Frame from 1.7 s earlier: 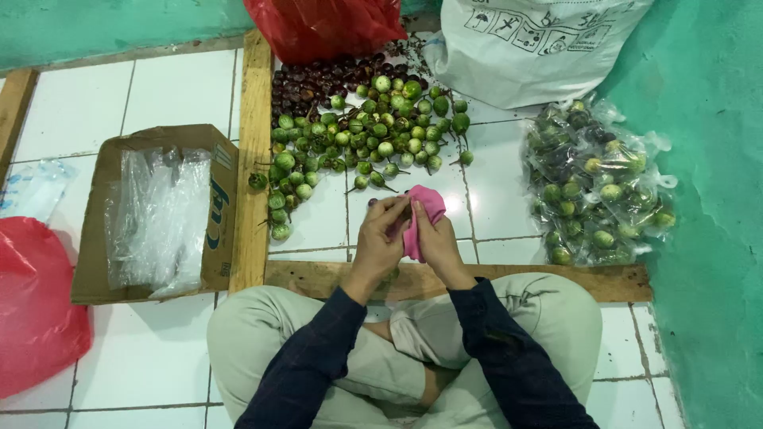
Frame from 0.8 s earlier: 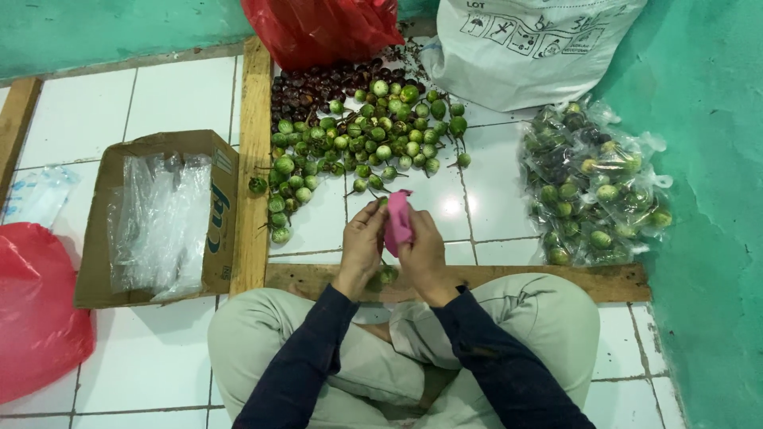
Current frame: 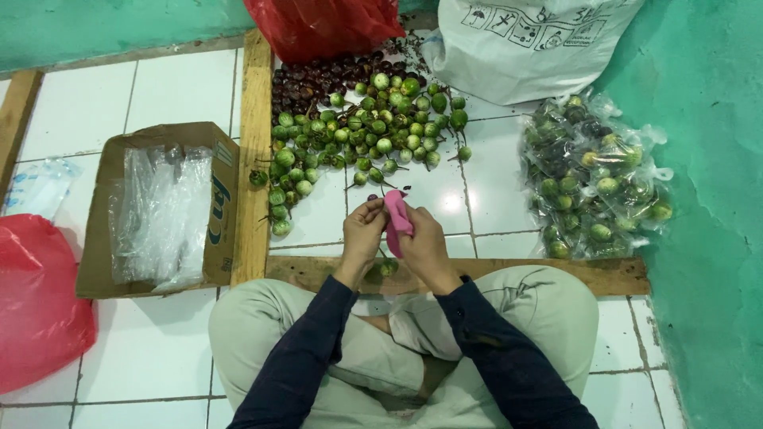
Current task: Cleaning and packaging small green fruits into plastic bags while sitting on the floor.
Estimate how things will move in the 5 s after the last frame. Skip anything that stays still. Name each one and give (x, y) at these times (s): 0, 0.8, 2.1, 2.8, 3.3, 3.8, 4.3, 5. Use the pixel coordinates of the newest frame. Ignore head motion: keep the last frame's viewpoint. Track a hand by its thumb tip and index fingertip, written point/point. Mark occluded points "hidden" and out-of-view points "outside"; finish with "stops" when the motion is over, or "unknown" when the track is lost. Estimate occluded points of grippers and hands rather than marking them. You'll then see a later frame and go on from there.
pink cloth: (397, 219) (416, 232) (418, 195) (416, 177) (405, 181) (435, 179) (414, 198) (412, 197)
left hand: (390, 207)/(385, 200) (345, 255)/(340, 253) (374, 217)/(368, 206) (378, 177)/(379, 170) (408, 180)/(400, 178) (386, 203)/(383, 198) (405, 207)/(401, 193) (400, 204)/(397, 191)
right hand: (400, 224)/(396, 211) (414, 233)/(413, 222) (419, 188)/(420, 200) (417, 165)/(418, 173) (396, 175)/(400, 180) (438, 168)/(428, 167) (408, 192)/(402, 194) (407, 190)/(402, 202)

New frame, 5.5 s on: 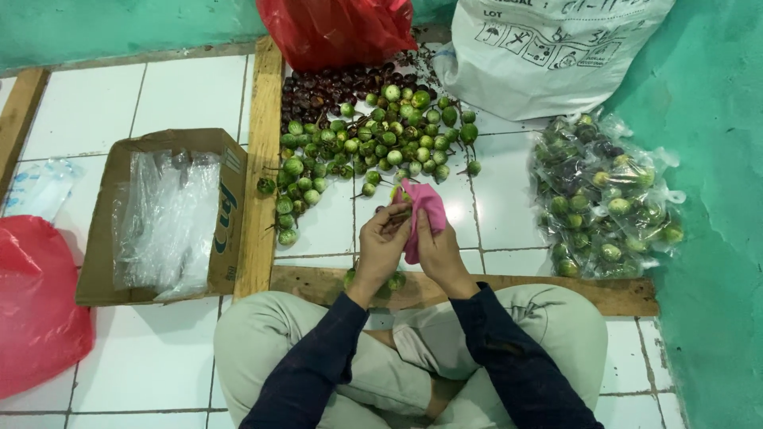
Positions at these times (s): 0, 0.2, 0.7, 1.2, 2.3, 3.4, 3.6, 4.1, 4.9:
pink cloth: (424, 214) (426, 219) (426, 221) (426, 218) (423, 222) (424, 221) (427, 219) (421, 213) (403, 217)
left hand: (412, 221)/(408, 205) (413, 223)/(414, 207) (400, 209)/(403, 207) (398, 213)/(401, 208) (416, 224)/(411, 205) (413, 223)/(405, 200) (411, 220)/(403, 199) (410, 223)/(406, 200) (395, 220)/(395, 212)
right hand: (416, 203)/(407, 216) (421, 206)/(415, 231) (430, 199)/(410, 219) (433, 202)/(412, 206) (429, 204)/(414, 216) (426, 199)/(413, 214) (418, 200)/(407, 213) (402, 208)/(405, 220) (398, 215)/(400, 208)

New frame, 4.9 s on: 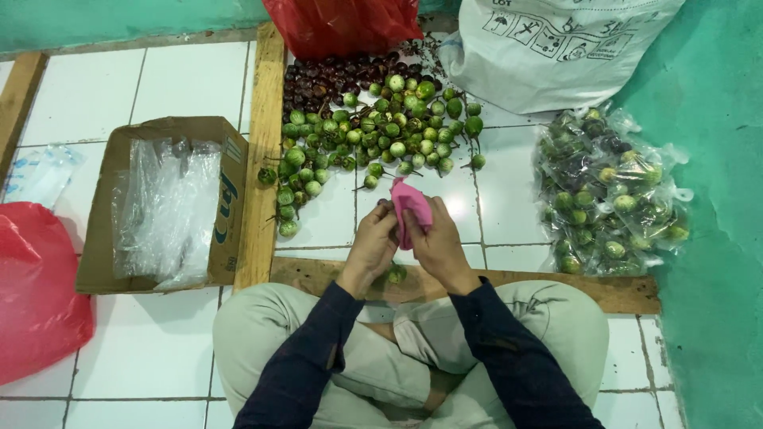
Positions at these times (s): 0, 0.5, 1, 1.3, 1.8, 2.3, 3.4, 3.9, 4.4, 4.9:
pink cloth: (410, 210) (427, 211) (442, 202) (416, 211) (419, 210) (453, 202) (434, 217) (436, 209) (400, 219) (421, 220)
small green fruit: hidden (403, 212) (412, 214) (395, 208) (405, 209) (416, 209) (420, 211) (415, 211) (409, 210) (404, 208)
left hand: (401, 213)/(400, 205) (419, 219)/(415, 211) (417, 221)/(415, 208) (408, 212)/(409, 204) (418, 220)/(414, 216) (419, 217)/(418, 203) (421, 215)/(422, 197) (414, 212)/(414, 194) (387, 206)/(385, 195) (410, 214)/(407, 203)
right hand: (405, 208)/(406, 201) (409, 200)/(417, 211) (441, 182)/(435, 202) (410, 201)/(409, 208) (410, 207)/(415, 210) (457, 182)/(449, 204) (436, 196)/(420, 218) (438, 196)/(426, 193) (394, 222)/(401, 238) (412, 197)/(407, 202)

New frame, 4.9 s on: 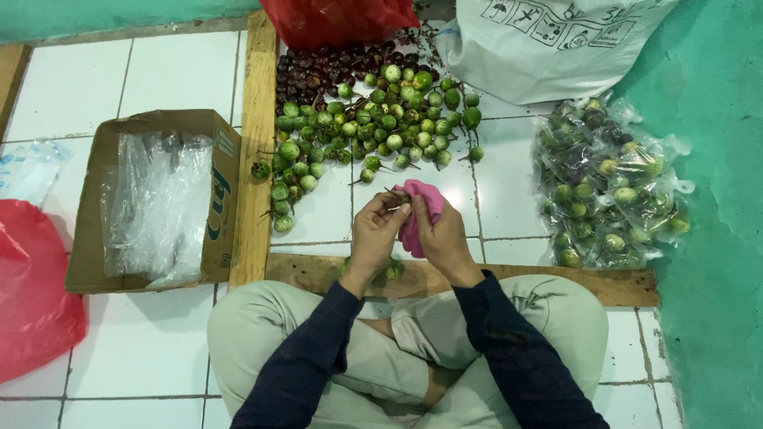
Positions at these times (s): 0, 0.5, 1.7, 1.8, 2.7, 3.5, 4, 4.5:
small green fruit: (402, 201) hidden (395, 203) (396, 207) (405, 217) (403, 213) stops
left hand: (408, 207)/(404, 196) (408, 216)/(397, 187) (401, 210)/(399, 202) (403, 211)/(398, 201) (414, 220)/(407, 212) (353, 254)/(342, 238) (191, 257)/(190, 241) (174, 260)/(176, 248)
right hand: (410, 190)/(405, 195) (408, 204)/(412, 205) (407, 197)/(404, 195) (405, 200)/(407, 209) (416, 216)/(429, 208) (370, 235)/(370, 226) (205, 241)/(202, 235) (195, 263)/(199, 255)

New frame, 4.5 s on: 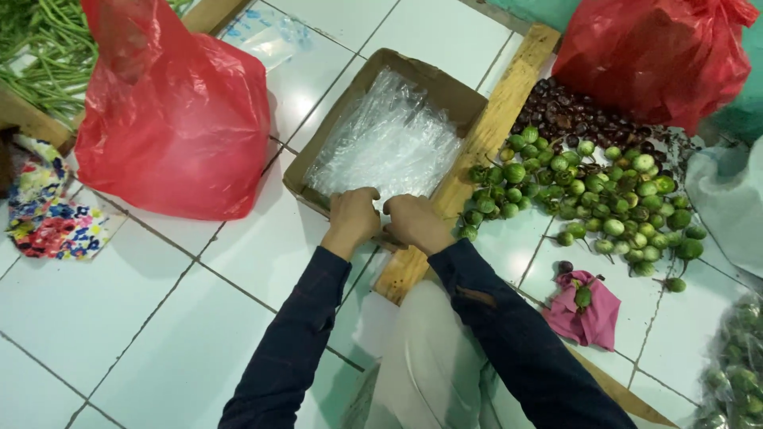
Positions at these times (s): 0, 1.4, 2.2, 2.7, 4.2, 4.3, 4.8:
small clear plastic bag: hidden (397, 160) (692, 302) (659, 301) (659, 312) (648, 321) (655, 326)
left hand: (374, 213)/(376, 200) (381, 178)/(382, 153) (643, 310)/(654, 302) (647, 290)/(633, 291) (648, 308)/(651, 319) (633, 302)/(629, 320) (632, 300)/(636, 294)
right hand: (388, 226)/(389, 219) (430, 238)/(426, 213) (735, 307)/(718, 299) (665, 335)/(699, 319) (680, 333)/(674, 323) (687, 333)/(685, 314) (678, 343)/(687, 321)

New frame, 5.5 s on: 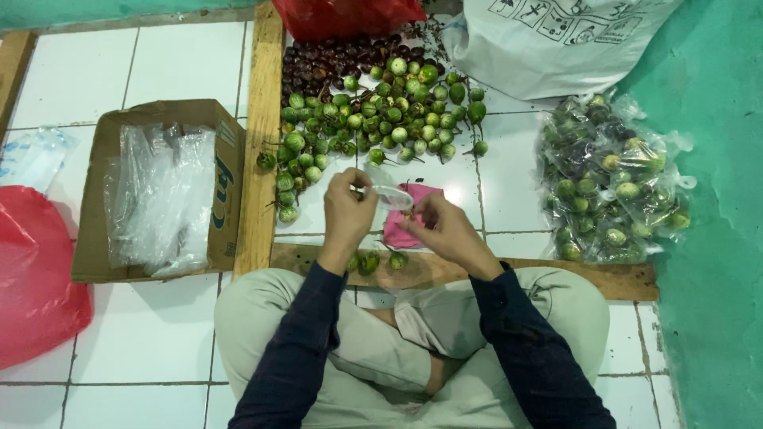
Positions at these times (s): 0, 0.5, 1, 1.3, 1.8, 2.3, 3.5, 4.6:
small green fruit: (398, 260) (393, 261) (431, 223) (431, 209) (423, 203) (401, 204) hidden (399, 218)
small green fruit: (368, 262) (368, 262) (368, 262) (368, 262) (368, 262) (368, 262) (403, 207) (402, 208)
small clear plastic bag: (387, 191) (388, 195) (400, 206) (409, 206) (414, 201) (402, 200) stops
left hand: (371, 194)/(369, 186) (369, 197)/(373, 188) (385, 205)/(393, 190) (403, 198)/(408, 187) (409, 197)/(416, 187) (386, 189)/(393, 179) (391, 198)/(399, 188) (389, 199)/(397, 184)
right hand: (405, 225)/(417, 215) (394, 271)/(388, 259) (425, 234)/(414, 217) (425, 224)/(432, 197) (416, 211)/(430, 196) (412, 210)/(410, 223) (395, 211)/(401, 199) (418, 202)/(414, 180)

